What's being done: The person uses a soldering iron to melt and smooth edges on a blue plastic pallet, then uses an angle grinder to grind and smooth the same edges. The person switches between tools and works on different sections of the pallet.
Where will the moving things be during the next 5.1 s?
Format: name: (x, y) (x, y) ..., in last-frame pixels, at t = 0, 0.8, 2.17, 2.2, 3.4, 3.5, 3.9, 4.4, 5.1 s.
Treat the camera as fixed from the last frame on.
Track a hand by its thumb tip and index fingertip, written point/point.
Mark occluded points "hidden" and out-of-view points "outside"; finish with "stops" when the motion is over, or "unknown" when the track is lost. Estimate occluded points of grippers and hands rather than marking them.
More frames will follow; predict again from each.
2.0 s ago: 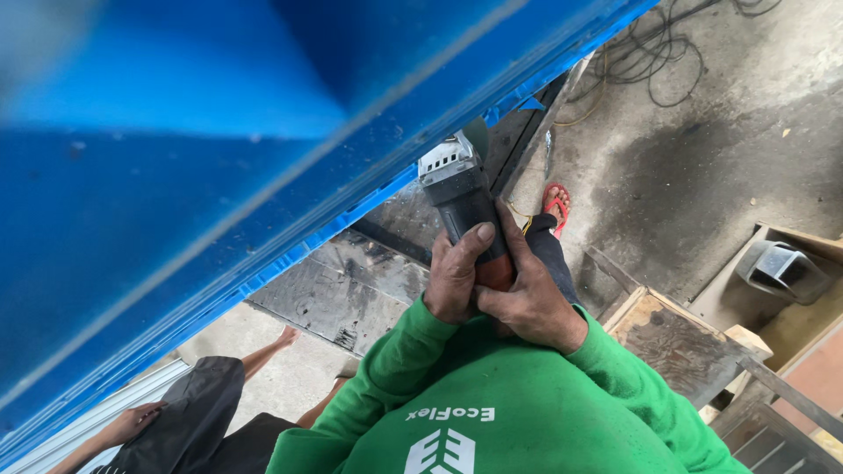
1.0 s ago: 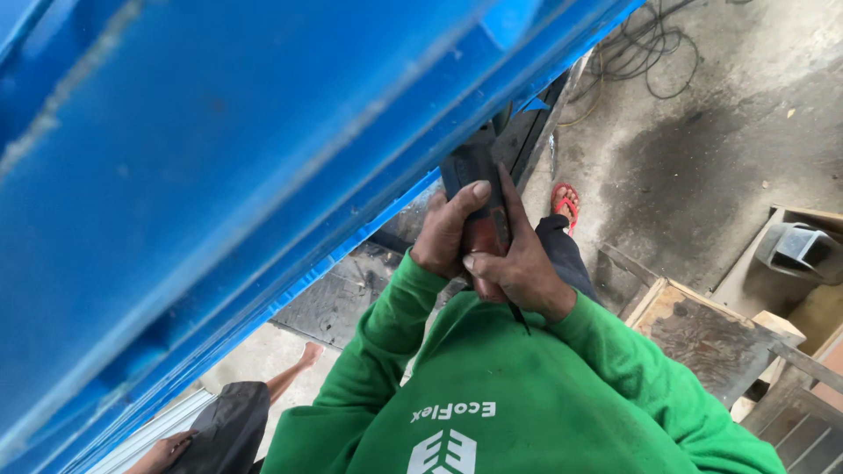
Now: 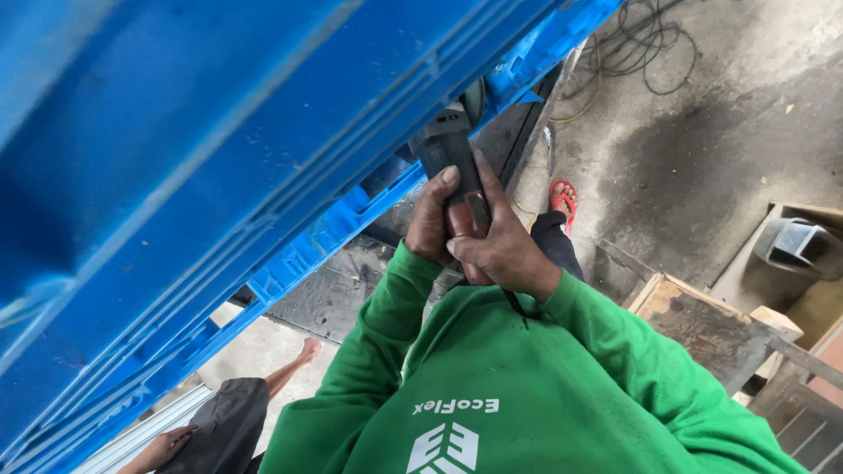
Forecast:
black and orange angle grinder: (454, 174) (439, 170) (492, 217) (491, 215) (470, 189) (473, 185) (488, 197) (477, 178) (473, 190)
left hand: (448, 173)/(473, 172) (435, 182)/(480, 166) (483, 222)/(508, 209) (484, 221)/(507, 208) (462, 179)/(485, 175) (458, 174)/(477, 169) (477, 184)/(496, 179) (482, 169)/(492, 164) (476, 208)/(496, 195)
right hand: (456, 247)/(478, 153) (456, 250)/(460, 146) (497, 289)/(521, 207) (497, 288)/(521, 203) (479, 254)/(488, 160) (472, 247)/(483, 152) (488, 255)/(501, 164) (484, 246)/(495, 156) (492, 282)/(502, 183)

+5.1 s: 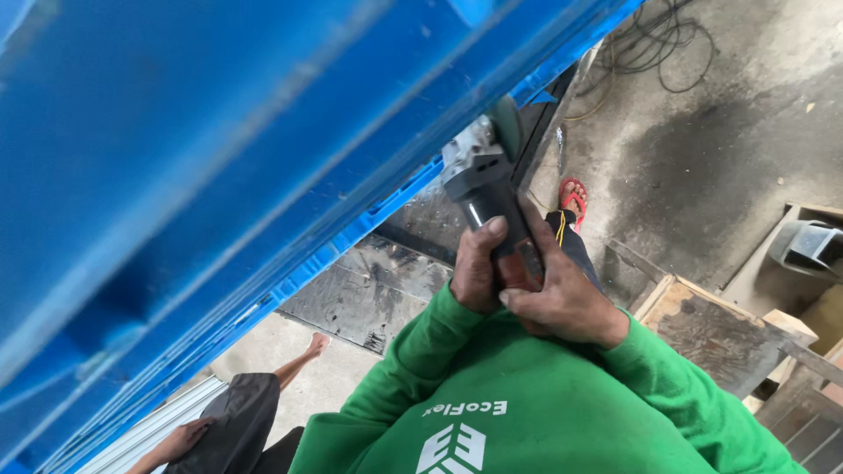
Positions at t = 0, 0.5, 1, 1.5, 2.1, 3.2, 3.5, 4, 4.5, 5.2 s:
black and orange angle grinder: (494, 201) (479, 203) (507, 185) (460, 224) (258, 271) (244, 282) (251, 258) (233, 254) (259, 228) (275, 243)
left hand: (496, 221)/(516, 206) (479, 226)/(506, 210) (510, 207)/(541, 185) (457, 265)/(482, 215) (258, 298)/(285, 254) (224, 286)/(254, 241) (236, 268)/(269, 226) (218, 262)/(251, 231) (259, 234)/(288, 205) (261, 245)/(300, 220)
right hand: (509, 298)/(524, 196) (500, 298)/(513, 198) (530, 279)/(543, 178) (511, 315)/(498, 196) (321, 323)/(259, 239) (282, 329)/(217, 245) (300, 311)/(233, 222) (287, 304)/(221, 212) (305, 292)/(249, 197) (305, 307)/(272, 207)

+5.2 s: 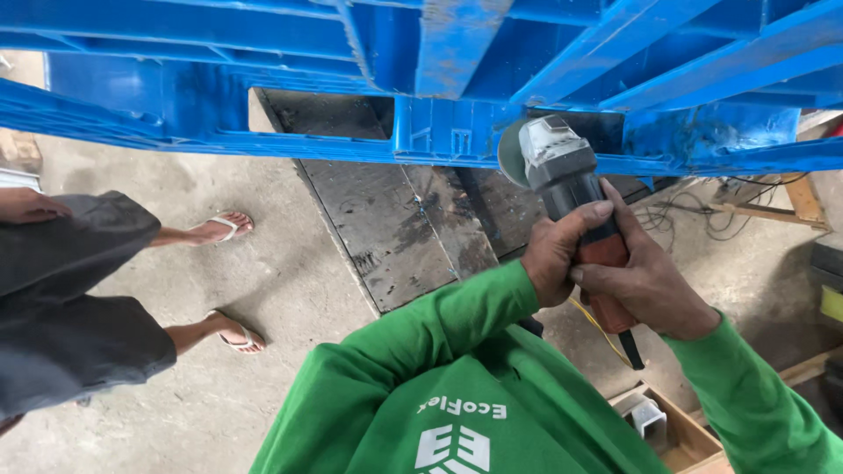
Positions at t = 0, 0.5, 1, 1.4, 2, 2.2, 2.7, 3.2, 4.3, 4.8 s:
black and orange angle grinder: (577, 205) (566, 194) (556, 190) (557, 194) (553, 193) (558, 192) (561, 243) (567, 224) (561, 200) (597, 215)
left hand: (593, 200)/(603, 205) (584, 198)/(599, 203) (574, 206)/(588, 202) (569, 204)/(585, 198) (566, 203)/(588, 199) (572, 200)/(588, 198) (580, 253)/(589, 248) (584, 229)/(593, 228) (580, 199)/(596, 202) (615, 223)/(625, 230)
right hand: (579, 270)/(600, 181) (569, 265)/(592, 173) (559, 273)/(583, 175) (561, 268)/(593, 178) (555, 267)/(587, 170) (561, 268)/(589, 176) (556, 315)/(590, 227) (565, 294)/(589, 204) (576, 274)/(587, 181) (596, 287)/(620, 199)

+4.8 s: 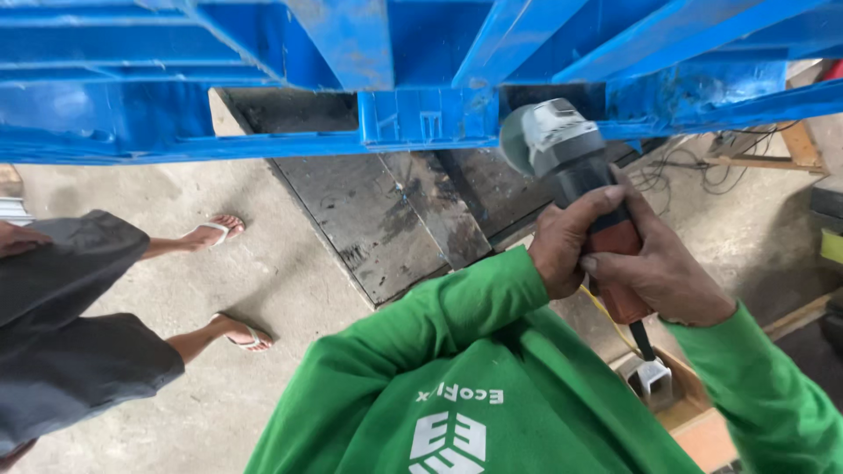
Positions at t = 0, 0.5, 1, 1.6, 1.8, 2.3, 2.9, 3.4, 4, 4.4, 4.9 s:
black and orange angle grinder: (584, 191) (563, 225) (568, 197) (557, 195) (562, 196) (558, 190) (559, 204) (546, 223) (536, 199) (534, 231) (537, 225)
left hand: (603, 197)/(613, 202) (594, 225)/(609, 225) (588, 211)/(598, 206) (573, 204)/(590, 201) (574, 215)/(592, 204) (569, 209)/(588, 199) (576, 218)/(587, 207) (565, 217)/(572, 201) (558, 225)/(568, 218) (557, 221)/(560, 202) (552, 236)/(559, 216)
right hand: (590, 265)/(605, 171) (590, 292)/(603, 201) (579, 279)/(595, 183) (575, 273)/(587, 173) (574, 280)/(589, 180) (571, 274)/(587, 171) (567, 283)/(591, 183) (557, 289)/(569, 188) (553, 291)/(562, 195) (548, 295)/(556, 193) (547, 300)/(561, 201)

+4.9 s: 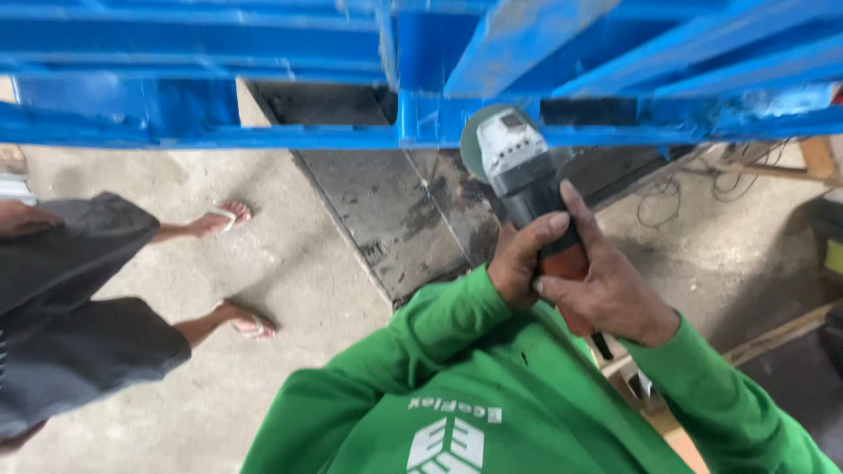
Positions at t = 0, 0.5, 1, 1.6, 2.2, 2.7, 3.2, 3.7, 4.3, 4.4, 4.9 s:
black and orange angle grinder: (537, 211) (535, 203) (531, 205) (532, 204) (532, 218) (548, 202) (529, 189) (550, 176) (554, 161) (545, 179) (490, 185)
left hand: (552, 222)/(562, 203) (552, 217)/(567, 203) (547, 212)/(563, 197) (553, 213)/(569, 205) (550, 228)/(567, 216) (565, 211)/(579, 198) (548, 196)/(570, 187) (558, 186)/(577, 180) (563, 178)/(585, 177) (558, 183)/(576, 173) (506, 193)/(524, 178)
right hand: (541, 288)/(565, 186) (542, 283)/(568, 181) (539, 283)/(561, 182) (539, 284)/(562, 181) (540, 294)/(565, 195) (552, 280)/(579, 181) (541, 268)/(562, 162) (548, 255)/(575, 151) (552, 250)/(583, 146) (541, 254)/(571, 147) (504, 263)/(516, 159)

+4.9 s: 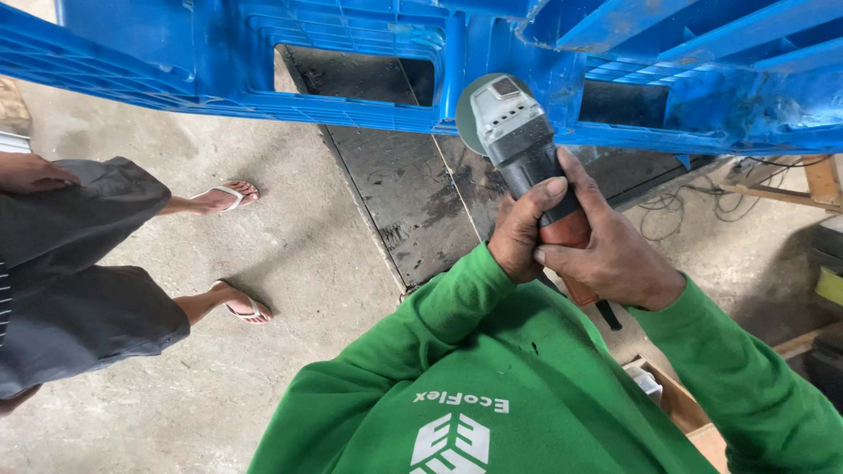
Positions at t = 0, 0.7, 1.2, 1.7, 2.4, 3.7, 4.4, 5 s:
black and orange angle grinder: (535, 176) (539, 178) (547, 170) (541, 169) (547, 167) (533, 167) (531, 193) (531, 194)
left hand: (553, 186)/(567, 174) (556, 187)/(573, 178) (555, 181)/(576, 173) (555, 180)/(577, 177) (559, 188)/(574, 179) (549, 167)/(577, 165) (546, 207)/(556, 194) (544, 201)/(562, 192)
right hand: (544, 257)/(567, 152) (546, 257)/(572, 151) (544, 254)/(571, 144) (545, 249)/(571, 141) (550, 259)/(578, 153) (543, 244)/(565, 137) (530, 269)/(565, 176) (528, 267)/(564, 168)

